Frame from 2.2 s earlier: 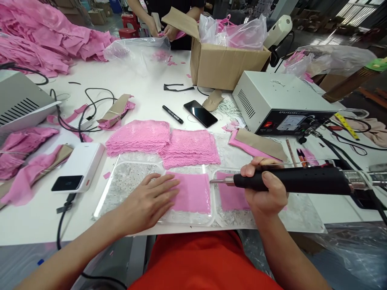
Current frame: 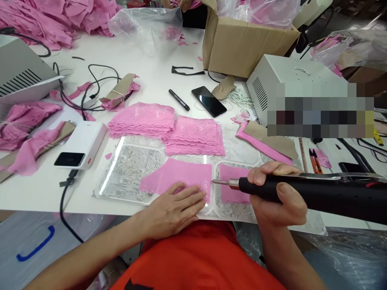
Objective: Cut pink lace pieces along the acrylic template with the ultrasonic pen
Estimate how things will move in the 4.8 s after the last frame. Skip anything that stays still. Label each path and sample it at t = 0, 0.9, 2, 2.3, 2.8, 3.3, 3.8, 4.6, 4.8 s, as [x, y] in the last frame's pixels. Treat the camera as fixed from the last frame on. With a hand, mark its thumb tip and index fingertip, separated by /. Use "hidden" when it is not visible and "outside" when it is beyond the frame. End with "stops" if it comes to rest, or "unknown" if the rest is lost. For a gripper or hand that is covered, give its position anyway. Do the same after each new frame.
black ultrasonic pen: [320, 195] [312, 185] [353, 194] [329, 180] [323, 175] [322, 175] [335, 179] [343, 181] [342, 180]
left hand: [198, 216]/[207, 205] [198, 217]/[205, 204] [205, 215]/[213, 203] [227, 208]/[230, 198] [227, 208]/[229, 194] [228, 208]/[229, 195] [226, 215]/[228, 202] [222, 219]/[228, 206] [223, 217]/[228, 207]
right hand: [279, 183]/[275, 176] [267, 175]/[268, 172] [301, 179]/[302, 173] [287, 165]/[289, 160] [283, 163]/[285, 157] [280, 162]/[282, 160] [294, 173]/[291, 165] [306, 178]/[296, 170] [304, 181]/[294, 173]

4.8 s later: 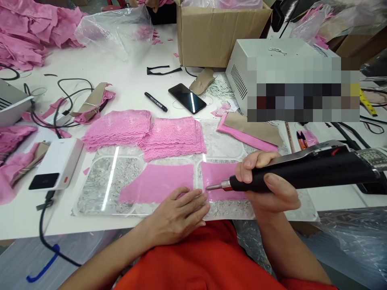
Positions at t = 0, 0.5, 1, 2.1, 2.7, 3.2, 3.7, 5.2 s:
black ultrasonic pen: [302, 172] [298, 176] [364, 176] [337, 171] [351, 175] outside [375, 176] outside
left hand: [204, 219]/[209, 208] [204, 221]/[210, 208] [201, 198]/[209, 186] [202, 187]/[206, 176] [202, 187]/[206, 176] [202, 186]/[206, 175] [201, 186]/[207, 174] [198, 186]/[207, 173]
right hand: [267, 176]/[259, 167] [260, 177]/[256, 170] [315, 165]/[314, 158] [293, 157]/[296, 153] [304, 161]/[306, 157] [337, 164]/[338, 164] [324, 159]/[328, 158] [371, 188]/[371, 182]

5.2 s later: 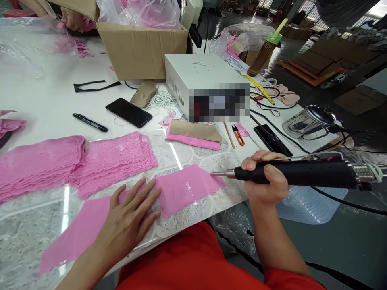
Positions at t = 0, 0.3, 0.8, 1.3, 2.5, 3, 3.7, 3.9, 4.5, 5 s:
black ultrasonic pen: [296, 173] [294, 171] [314, 181] [311, 180] [267, 184] stops
pink lined lace piece: [91, 226] [91, 226] [91, 226] [91, 226] [91, 226] [105, 246] [88, 239] [58, 189] [27, 170] hidden
pink lined lace piece: [186, 187] [186, 187] [186, 187] [186, 187] [142, 197] [118, 221] [104, 224] [61, 185] [32, 166] hidden
left hand: [154, 208]/[161, 190] [155, 209]/[161, 190] [155, 209]/[161, 190] [154, 211]/[161, 192] [99, 197]/[105, 199] [55, 265]/[60, 260] [28, 262]/[41, 262] outside [13, 172]/[35, 168] [180, 128]/[180, 121]
right hand: [264, 168]/[264, 162] [260, 166]/[261, 163] [281, 174]/[281, 169] [280, 174]/[281, 169] [226, 210]/[223, 197] [147, 234]/[135, 231] [121, 214]/[133, 214] [72, 160]/[93, 161] [140, 143]/[133, 139] [201, 128]/[198, 123]

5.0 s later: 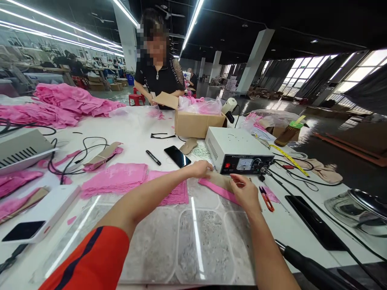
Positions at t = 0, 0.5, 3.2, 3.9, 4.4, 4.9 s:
pink lace piece: hidden hidden hidden [163, 184] [168, 183] [160, 209]
pink lace piece: hidden hidden hidden [165, 181] [170, 181] [164, 205]
plain pink fabric piece: hidden hidden [215, 181] [223, 189] stops
right hand: [232, 179]/[229, 175] [234, 179]/[231, 174] [205, 192]/[204, 191] [177, 190]/[175, 189] [178, 182]/[179, 187] [179, 216]/[181, 222]

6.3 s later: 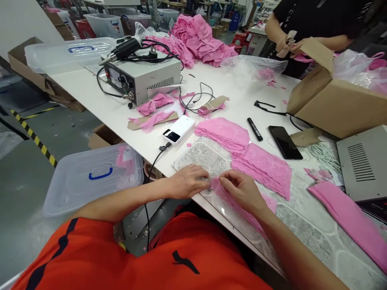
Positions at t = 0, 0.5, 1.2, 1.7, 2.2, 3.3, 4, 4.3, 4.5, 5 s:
pink lace piece: [241, 205] [255, 196] [281, 200] stops
pink lace piece: [242, 201] [296, 225] [306, 239] [307, 239] [307, 239] [307, 239] hidden hidden hidden hidden
plain pink fabric piece: [351, 222] [351, 222] [351, 222] [340, 196] [342, 199] [363, 204] [321, 245] [322, 246] [311, 240] [302, 235]
left hand: [206, 187]/[208, 188] [219, 195]/[231, 196] [288, 219]/[290, 221] [325, 184]/[328, 178] [323, 183]/[315, 183] [350, 191]/[342, 196] [292, 234]/[283, 234] [309, 249]/[297, 246] [349, 277]/[338, 275] outside
right hand: [221, 178]/[220, 183] [369, 252]/[359, 253] outside/[375, 287] [360, 221]/[351, 216] [360, 222]/[351, 217] [362, 220]/[354, 209] outside/[369, 276] outside/[372, 286] outside outside

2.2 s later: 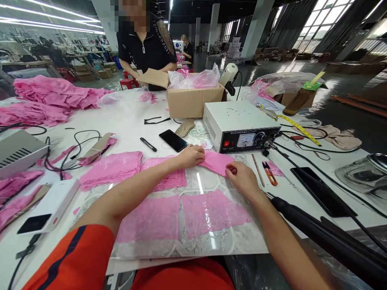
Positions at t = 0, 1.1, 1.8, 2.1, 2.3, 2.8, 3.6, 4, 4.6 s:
plain pink fabric piece: [216, 162] [215, 163] [216, 209] [218, 209] [215, 209] [212, 208] stops
left hand: [204, 160]/[202, 162] [201, 162]/[203, 167] [195, 221]/[189, 229] [207, 224]/[200, 230] [233, 218]/[231, 222] [247, 215]/[247, 218] [246, 211]/[245, 214] [247, 212]/[247, 216] [248, 212]/[248, 215]
right hand: [229, 169]/[226, 169] [224, 170]/[220, 166] [249, 216]/[239, 206] [251, 215]/[243, 211] [254, 215]/[247, 212] [256, 220]/[253, 218] stops

